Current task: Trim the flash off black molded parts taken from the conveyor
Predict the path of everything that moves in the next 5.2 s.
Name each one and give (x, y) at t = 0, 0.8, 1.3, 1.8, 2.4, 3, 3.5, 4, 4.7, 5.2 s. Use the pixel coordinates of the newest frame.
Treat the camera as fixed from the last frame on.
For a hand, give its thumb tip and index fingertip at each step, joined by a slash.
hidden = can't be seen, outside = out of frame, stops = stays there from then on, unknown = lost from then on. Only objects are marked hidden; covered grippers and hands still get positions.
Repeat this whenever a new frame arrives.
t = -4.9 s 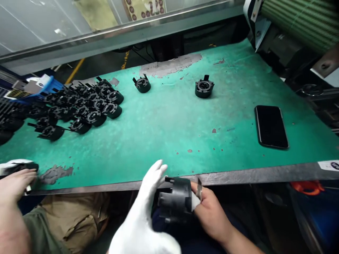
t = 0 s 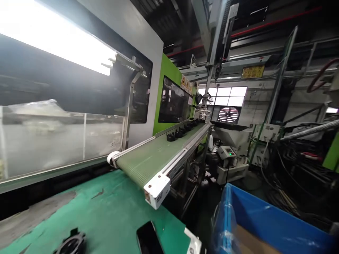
black molded cylindrical part: (108, 193) outside hidden hidden hidden hidden hidden hidden hidden hidden

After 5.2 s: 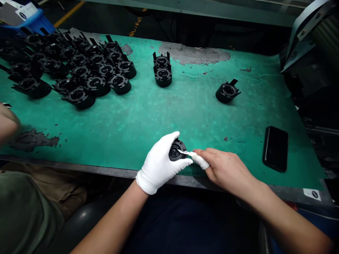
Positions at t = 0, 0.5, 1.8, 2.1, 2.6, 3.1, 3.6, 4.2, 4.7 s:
small trimming knife: (189, 153) (189, 152) (187, 157) (188, 150) (190, 160) (190, 155) (191, 162) (191, 149) (194, 161)
left hand: (191, 160)/(179, 133) (191, 160)/(178, 134) (192, 163)/(176, 137) (192, 165)/(176, 137) stops
right hand: (205, 162)/(193, 153) (206, 166)/(195, 153) (203, 163)/(192, 155) (204, 157)/(196, 150) (199, 169)/(193, 169) (201, 166)/(195, 168) (209, 170)/(204, 173) (205, 152)/(196, 149) (209, 166)/(200, 165)

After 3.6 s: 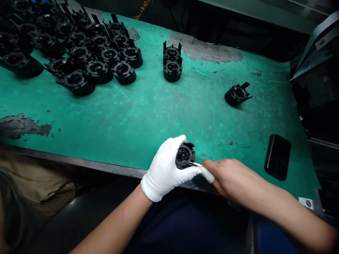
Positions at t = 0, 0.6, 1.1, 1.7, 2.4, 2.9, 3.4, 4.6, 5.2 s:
small trimming knife: (196, 164) (198, 150) (198, 164) (195, 164) (201, 154) (206, 162) (196, 166) (200, 169) (198, 154)
right hand: (215, 175)/(210, 177) (212, 155)/(202, 151) (215, 170)/(204, 168) (210, 177)/(199, 173) (216, 163)/(204, 155) (216, 175)/(205, 164) (211, 181)/(196, 171) (213, 180)/(202, 170) (209, 163)/(201, 154)

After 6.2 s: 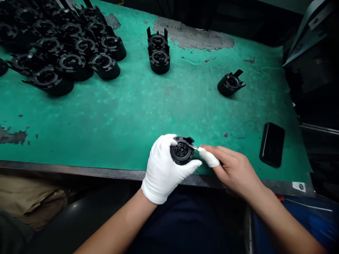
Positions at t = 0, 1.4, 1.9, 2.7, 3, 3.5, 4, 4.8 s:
black molded cylindrical part: (182, 151) (179, 148) (181, 154) (182, 154) (181, 154) (168, 144) (181, 152) (185, 152)
small trimming knife: (197, 148) (194, 150) (197, 164) (193, 161) (192, 163) (212, 154) (196, 154) (196, 150)
left hand: (198, 162)/(181, 143) (188, 169)/(184, 134) (198, 168)/(177, 140) (199, 171)/(178, 140) (199, 172)/(178, 139) (172, 150)/(155, 121) (188, 161)/(181, 133) (196, 160)/(184, 136)
right hand: (208, 159)/(199, 150) (211, 155)/(199, 148) (211, 177)/(196, 162) (207, 176)/(193, 165) (208, 176)/(192, 169) (225, 164)/(211, 156) (211, 157)/(198, 151) (206, 156)/(198, 148)

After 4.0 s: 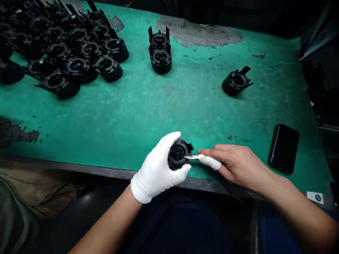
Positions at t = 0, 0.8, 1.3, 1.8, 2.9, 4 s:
small trimming knife: (196, 157) (196, 152) (196, 149) (197, 162) (199, 161) (181, 216)
left hand: (186, 164)/(180, 135) (195, 164)/(182, 138) (197, 163)/(183, 141) (190, 169)/(178, 134) (190, 170)/(187, 138) (194, 171)/(168, 142)
right hand: (211, 160)/(199, 154) (207, 159)/(199, 150) (208, 158)/(200, 149) (210, 175)/(195, 162) (208, 172)/(199, 173) (177, 197)/(171, 205)

